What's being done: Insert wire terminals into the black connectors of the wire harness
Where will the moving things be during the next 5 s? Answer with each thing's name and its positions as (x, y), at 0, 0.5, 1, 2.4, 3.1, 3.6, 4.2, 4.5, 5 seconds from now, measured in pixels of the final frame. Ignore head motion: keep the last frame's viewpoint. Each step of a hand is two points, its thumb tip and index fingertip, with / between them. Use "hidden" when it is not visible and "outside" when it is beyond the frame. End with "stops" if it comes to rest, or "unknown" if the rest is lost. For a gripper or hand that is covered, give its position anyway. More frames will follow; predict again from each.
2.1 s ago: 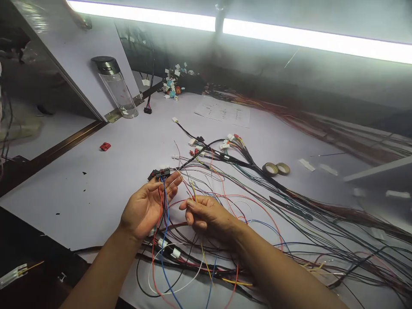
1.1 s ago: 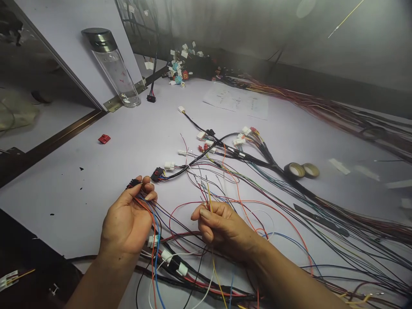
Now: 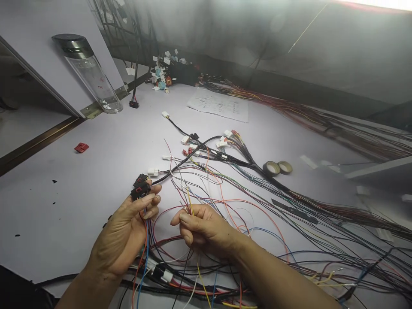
black connector with blue, orange and red wires: (141, 187) (160, 196) (161, 196) (157, 202) (162, 197) (154, 195) (157, 199) (158, 199) (160, 202)
left hand: (154, 197)/(152, 186) (177, 206)/(172, 193) (182, 210)/(173, 195) (178, 208)/(169, 196) (162, 196)/(170, 195) (148, 196)/(164, 192) (153, 201)/(165, 196) (154, 200)/(165, 196) (156, 203)/(164, 200)
right hand: (180, 215)/(171, 225) (177, 225)/(172, 226) (175, 231)/(170, 232) (180, 216)/(165, 241) (183, 210)/(170, 230) (184, 210)/(173, 226) (184, 209)/(174, 225) (184, 208)/(173, 225) (184, 206)/(177, 224)

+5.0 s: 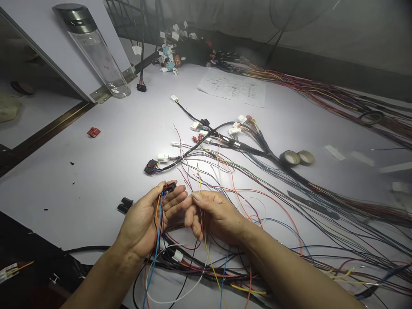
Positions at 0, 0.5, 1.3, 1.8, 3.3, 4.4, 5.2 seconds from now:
black connector with blue, orange and red wires: (169, 187) (172, 188) (174, 190) (173, 188) (173, 188) (182, 189) (185, 188)
left hand: (166, 188)/(174, 185) (169, 186)/(173, 185) (172, 182)/(183, 188) (172, 182)/(180, 186) (170, 182)/(180, 186) (183, 186)/(185, 184) (184, 188)/(184, 181)
right hand: (194, 193)/(186, 209) (193, 192)/(188, 208) (195, 191)/(185, 204) (195, 191)/(185, 205) (197, 187)/(185, 204) (185, 204)/(187, 215) (186, 204)/(192, 210)

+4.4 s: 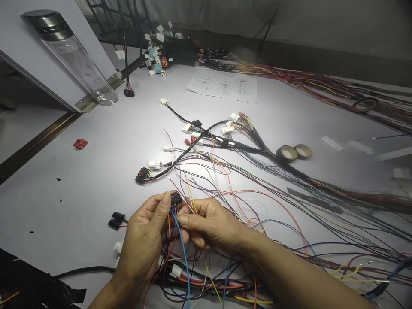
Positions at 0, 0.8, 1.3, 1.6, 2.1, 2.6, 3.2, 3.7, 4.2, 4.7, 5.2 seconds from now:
black connector on taped harness branch: (142, 175) (142, 175) (142, 175) (142, 175) (142, 175) (142, 175) (145, 181) (147, 185) stops
left hand: (175, 195)/(179, 192) (176, 198)/(177, 188) (174, 195)/(181, 190) (173, 194)/(182, 190) (167, 192)/(173, 185) (132, 177)/(122, 156) (148, 189)/(146, 168) (147, 194)/(147, 174) stops
right hand: (177, 217)/(182, 227) (179, 215)/(187, 220) (179, 225)/(184, 218) (179, 224)/(185, 218) (180, 222)/(183, 212) stops

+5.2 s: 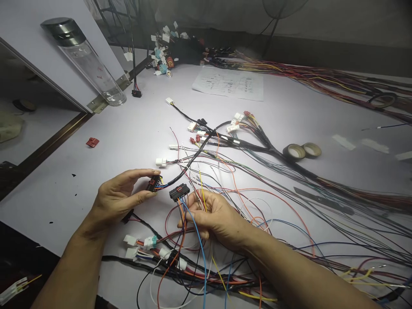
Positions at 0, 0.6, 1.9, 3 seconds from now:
left hand: (153, 192)/(154, 173) (153, 191)/(154, 176) (153, 191)/(155, 181) (154, 191)/(155, 182)

